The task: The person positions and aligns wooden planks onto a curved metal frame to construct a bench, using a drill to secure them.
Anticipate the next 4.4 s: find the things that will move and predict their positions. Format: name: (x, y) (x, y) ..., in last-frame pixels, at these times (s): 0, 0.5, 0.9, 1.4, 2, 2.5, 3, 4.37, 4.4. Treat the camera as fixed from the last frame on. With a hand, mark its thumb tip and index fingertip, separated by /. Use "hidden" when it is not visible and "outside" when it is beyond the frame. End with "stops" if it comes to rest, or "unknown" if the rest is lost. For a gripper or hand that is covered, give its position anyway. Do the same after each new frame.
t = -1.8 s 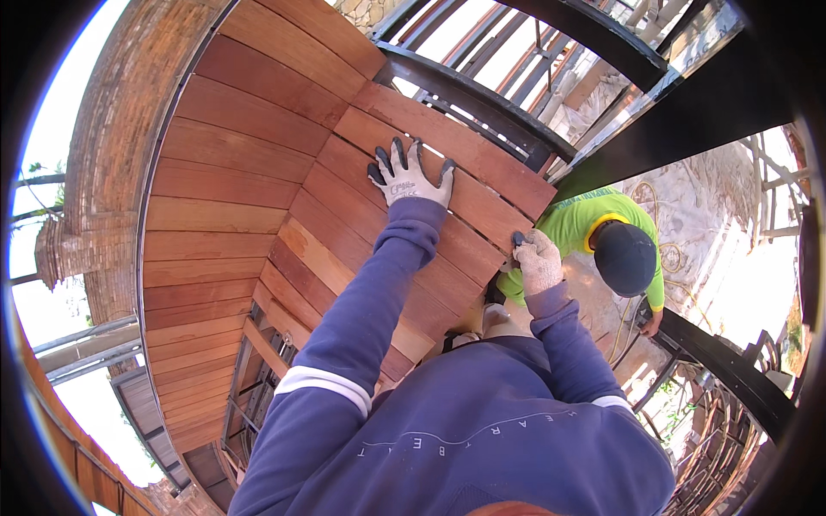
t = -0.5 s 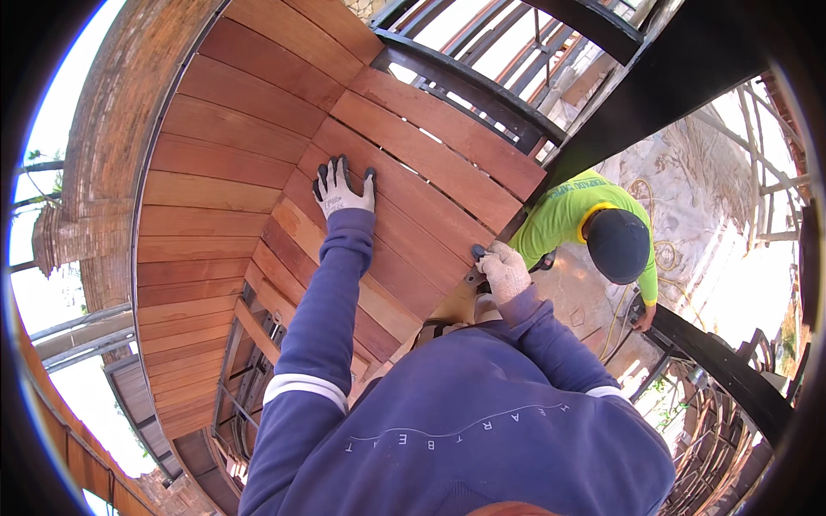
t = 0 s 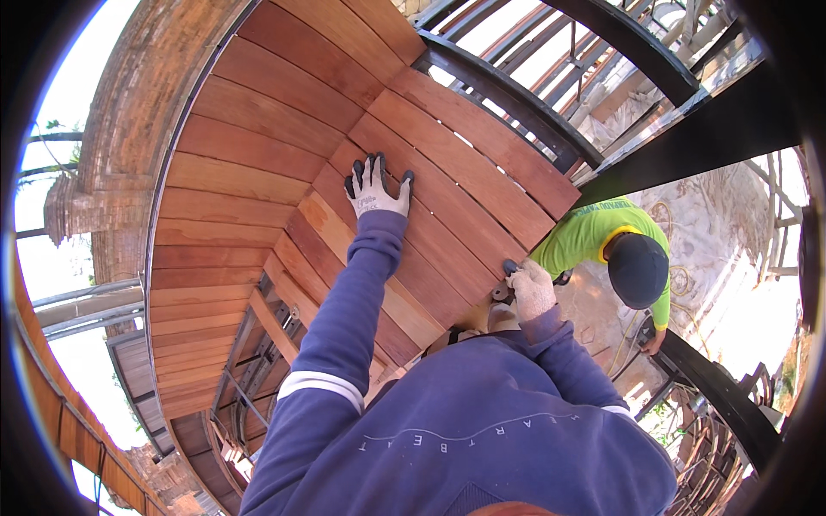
right hand: (513, 276)/(512, 283) (512, 271)/(511, 281) (513, 273)/(513, 282) (497, 282)/(498, 284) (496, 283)/(492, 281) (496, 283)/(495, 283) (484, 301)/(484, 302) stops

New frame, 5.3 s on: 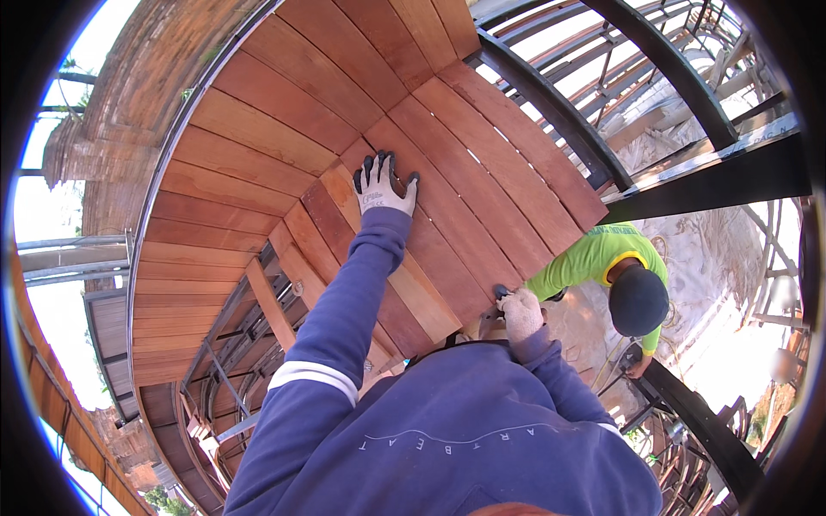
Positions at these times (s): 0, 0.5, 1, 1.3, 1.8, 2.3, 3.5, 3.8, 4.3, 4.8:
right hand: (502, 298)/(502, 303) (490, 304)/(490, 304) (493, 302)/(490, 304) (491, 303)/(489, 306) (490, 302)/(489, 306) (496, 309)/(493, 305) (476, 317)/(472, 323) stops

